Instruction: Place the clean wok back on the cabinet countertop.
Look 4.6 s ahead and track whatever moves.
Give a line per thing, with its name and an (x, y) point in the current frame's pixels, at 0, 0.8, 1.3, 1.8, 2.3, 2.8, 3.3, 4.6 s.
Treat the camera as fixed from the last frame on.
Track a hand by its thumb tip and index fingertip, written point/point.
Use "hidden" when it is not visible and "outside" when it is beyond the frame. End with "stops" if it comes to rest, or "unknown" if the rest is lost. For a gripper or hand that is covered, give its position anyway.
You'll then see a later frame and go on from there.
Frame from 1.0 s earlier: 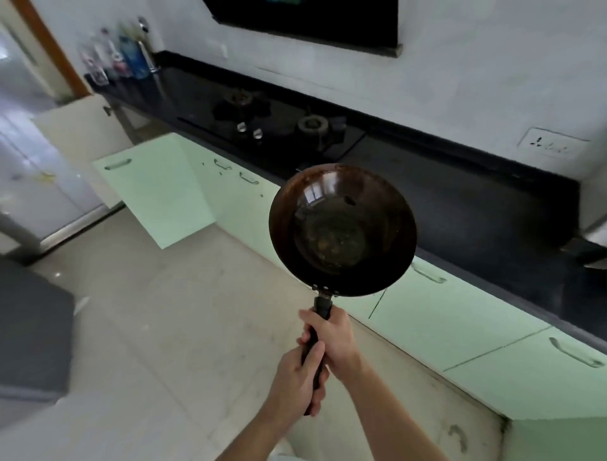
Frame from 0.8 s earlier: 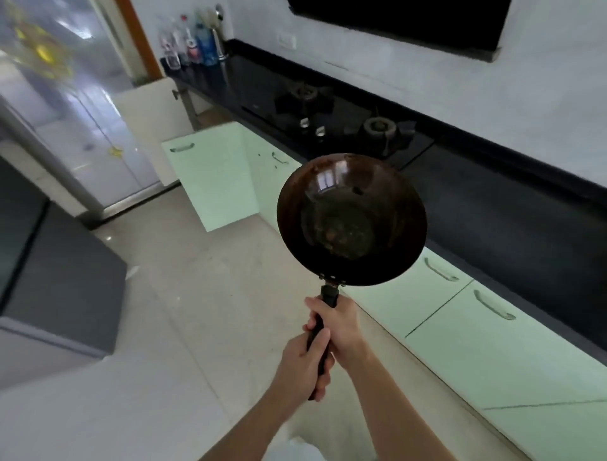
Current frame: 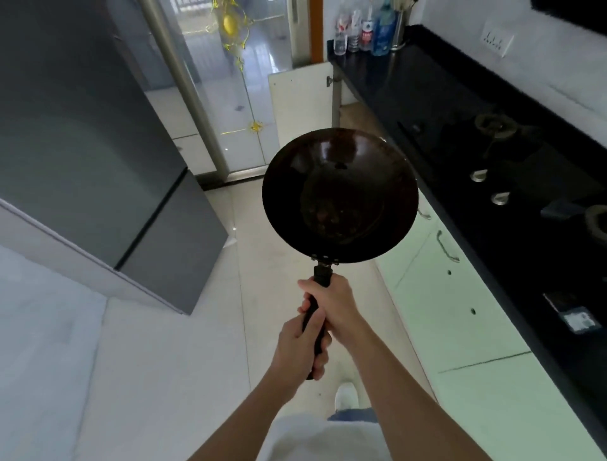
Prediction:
dark round wok with black handle: (340, 197) (273, 99) (253, 66) (281, 45) (322, 37) (359, 39) (383, 37) (406, 37)
left hand: (322, 311)/(330, 331) (269, 172)/(277, 189) (240, 119)/(245, 133) (254, 86)/(255, 96) (282, 65)/(279, 73) (314, 62)/(304, 67) (336, 55)/(328, 59) (363, 53)/(356, 62)
right hand: (298, 287)/(306, 295) (255, 166)/(260, 168) (234, 121)/(238, 122) (254, 87)/(256, 88) (285, 69)/(286, 71) (318, 64)/(316, 62) (344, 57)/(342, 59) (371, 57)/(370, 66)

